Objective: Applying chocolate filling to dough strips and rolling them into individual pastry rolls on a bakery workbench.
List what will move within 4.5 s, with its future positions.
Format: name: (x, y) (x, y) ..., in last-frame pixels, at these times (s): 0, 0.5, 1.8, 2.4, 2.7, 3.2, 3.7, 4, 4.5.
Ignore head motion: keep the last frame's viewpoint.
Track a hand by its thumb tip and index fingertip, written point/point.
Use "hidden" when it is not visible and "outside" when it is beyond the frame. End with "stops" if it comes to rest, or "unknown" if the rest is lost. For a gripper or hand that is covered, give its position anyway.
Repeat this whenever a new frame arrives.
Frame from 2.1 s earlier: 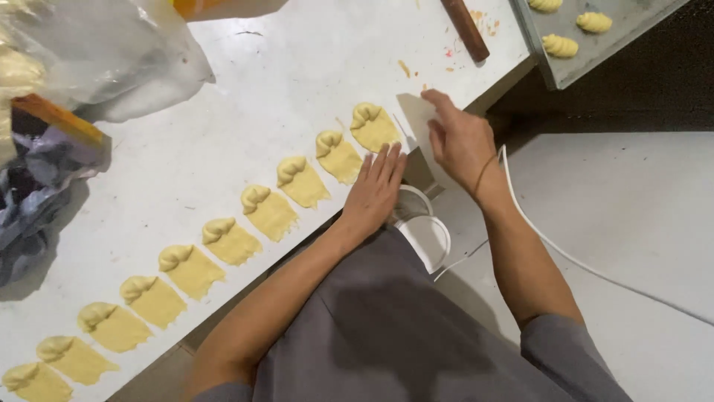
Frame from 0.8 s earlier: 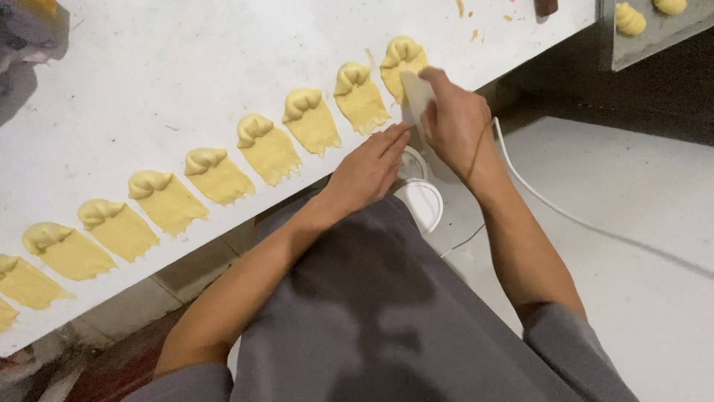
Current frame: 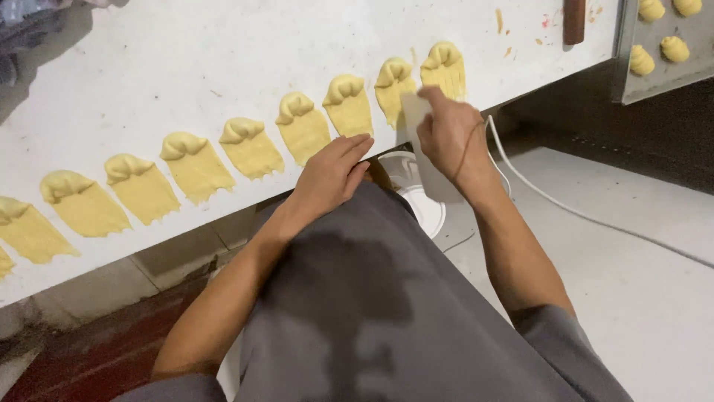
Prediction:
white plastic dough scraper: (427, 145) (411, 149) (369, 177) (341, 180) (335, 172) (300, 194) (300, 200) (271, 207) (264, 234)
left hand: (367, 170)/(372, 147) (356, 172)/(361, 150) (215, 218)/(219, 208) (206, 222)/(206, 212) (207, 220)/(204, 210) (194, 227)/(194, 217) (183, 233)/(183, 224) (176, 240)/(177, 231) (156, 259)/(160, 247)
right hand: (427, 127)/(420, 103) (416, 125)/(408, 100) (361, 147)/(352, 123) (335, 148)/(326, 125) (326, 148)/(322, 129) (288, 168)/(277, 145) (283, 166)/(274, 150) (256, 173)/(244, 154) (237, 185)/(226, 168)

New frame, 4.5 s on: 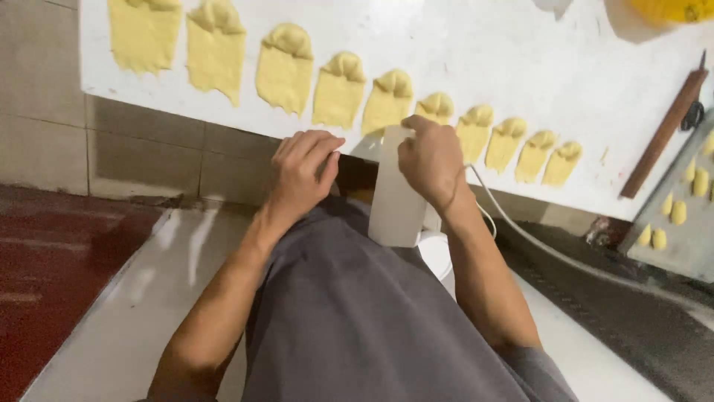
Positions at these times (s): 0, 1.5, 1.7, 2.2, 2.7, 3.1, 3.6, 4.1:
white plastic dough scraper: (397, 188) (347, 188) (349, 153) (333, 156) (306, 183) (295, 141) (282, 145) (260, 159)
left hand: (333, 148)/(341, 141) (323, 168)/(340, 135) (315, 162)/(333, 133) (290, 157)/(306, 131) (273, 147)/(287, 119) (261, 137)/(273, 108) (230, 131)/(242, 104) (198, 130)/(208, 111)
right hand: (417, 135)/(406, 117) (362, 121)/(352, 106) (359, 109)/(353, 93) (341, 111)/(340, 90) (313, 106)/(308, 89) (302, 82)/(296, 60) (280, 88)/(276, 65) (251, 80)/(251, 60)

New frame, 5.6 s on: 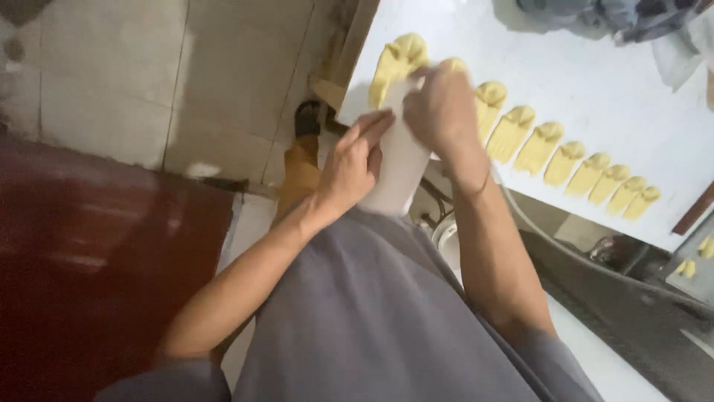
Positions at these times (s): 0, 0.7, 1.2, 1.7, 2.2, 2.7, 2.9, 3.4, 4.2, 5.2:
white plastic dough scraper: (398, 151) (420, 143) (604, 96) (618, 97) stops
yellow filled dough piece: (395, 69) (395, 69) (395, 69) (395, 69) (400, 65) (401, 72) (392, 83) (392, 93) (376, 112) (359, 87)
yellow filled dough piece: (452, 67) (452, 67) (452, 67) (452, 67) (452, 67) (452, 67) (452, 67) (452, 67) (452, 67) (446, 88)
left hand: (372, 143)/(392, 118) (353, 124)/(367, 110) (413, 115)/(430, 99) (382, 83)/(387, 64) (391, 96)/(403, 64) (392, 106)/(404, 77) (388, 81)/(393, 65) (380, 113)/(391, 94) (371, 131)/(381, 105) (429, 110)/(445, 80)
right hand: (422, 98)/(408, 79) (486, 128)/(491, 97) (634, 145)/(637, 170) (590, 119)/(615, 107) (401, 96)/(410, 65) (406, 105)/(408, 76) (419, 87)/(420, 70) (400, 119)/(404, 100) (382, 131)/(394, 103) (439, 106)/(442, 87)

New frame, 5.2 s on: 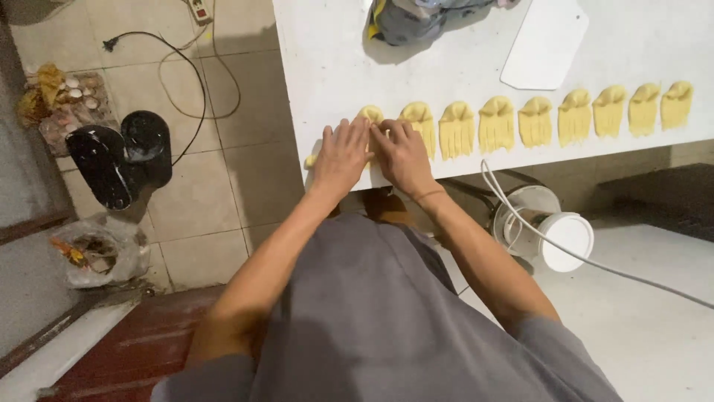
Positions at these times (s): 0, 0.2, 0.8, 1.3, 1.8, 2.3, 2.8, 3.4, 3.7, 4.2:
yellow filled dough piece: (370, 130) (376, 140) (371, 137) (375, 143) (376, 160) (371, 155) (346, 128) stops
left hand: (370, 150)/(365, 125) (363, 119)/(365, 105) (369, 141)/(368, 124) (369, 163)/(369, 146) (374, 172)/(367, 160) (365, 166)/(362, 151) (406, 152)/(399, 125) (417, 136)/(417, 121) (418, 125)/(411, 112) (423, 148)/(419, 135)
right hand: (377, 143)/(371, 129) (393, 118)/(384, 104) (381, 135)/(374, 117) (392, 157)/(379, 144) (387, 171)/(385, 153) (386, 161)/(385, 149) (433, 132)/(431, 117) (424, 134)/(421, 121) (433, 124)/(427, 111) (434, 148)/(426, 135)

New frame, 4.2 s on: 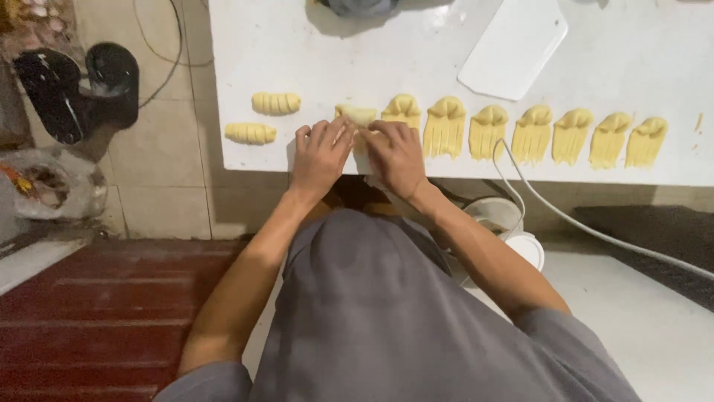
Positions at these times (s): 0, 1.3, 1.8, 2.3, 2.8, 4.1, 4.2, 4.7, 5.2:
yellow filled dough piece: (357, 119) (347, 143) (317, 130) (329, 137) stops
yellow filled dough piece: (400, 112) (400, 112) (400, 112) (401, 112) (402, 116) (396, 144) (395, 155) (363, 115) (358, 114)
left hand: (353, 137)/(352, 122) (348, 155)/(343, 131) (319, 146)/(319, 125) (404, 145)/(402, 111) (397, 146)/(400, 126) (393, 156)/(391, 136) (392, 162)/(393, 143) (359, 135)/(359, 112) (425, 141)/(428, 118)
right hand: (371, 139)/(361, 123) (362, 152)/(361, 129) (331, 143)/(331, 122) (409, 130)/(407, 111) (414, 144)/(406, 127) (407, 156)/(407, 137) (403, 159)/(402, 141) (372, 131)/(377, 110) (456, 135)/(458, 119)

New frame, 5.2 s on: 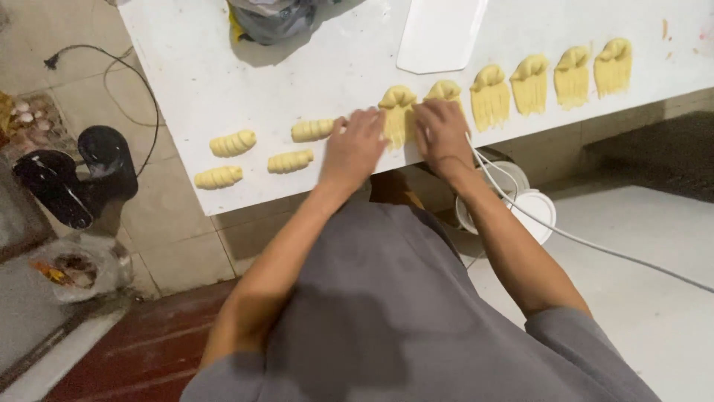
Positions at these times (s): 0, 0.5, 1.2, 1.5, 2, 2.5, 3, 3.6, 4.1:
yellow filled dough piece: (397, 114) (402, 117) (400, 121) (399, 122) (404, 143) (399, 148) (365, 139) stops
yellow filled dough piece: (445, 95) (445, 95) (445, 95) (445, 95) (445, 95) (445, 95) (445, 95) (450, 106) (444, 114)
left hand: (385, 137)/(380, 115) (390, 102)/(388, 86) (402, 121)/(396, 108) (398, 124)/(398, 107) (403, 163)/(402, 156) (395, 156)/(392, 142) (441, 132)/(437, 111) (453, 124)/(454, 104) (449, 111)/(443, 100)
right hand: (416, 123)/(412, 107) (420, 92)/(412, 78) (412, 114)/(406, 103) (417, 119)/(404, 106) (420, 155)/(417, 147) (409, 154)/(405, 138) (464, 112)/(462, 98) (464, 120)/(453, 104) (453, 109)/(448, 97)

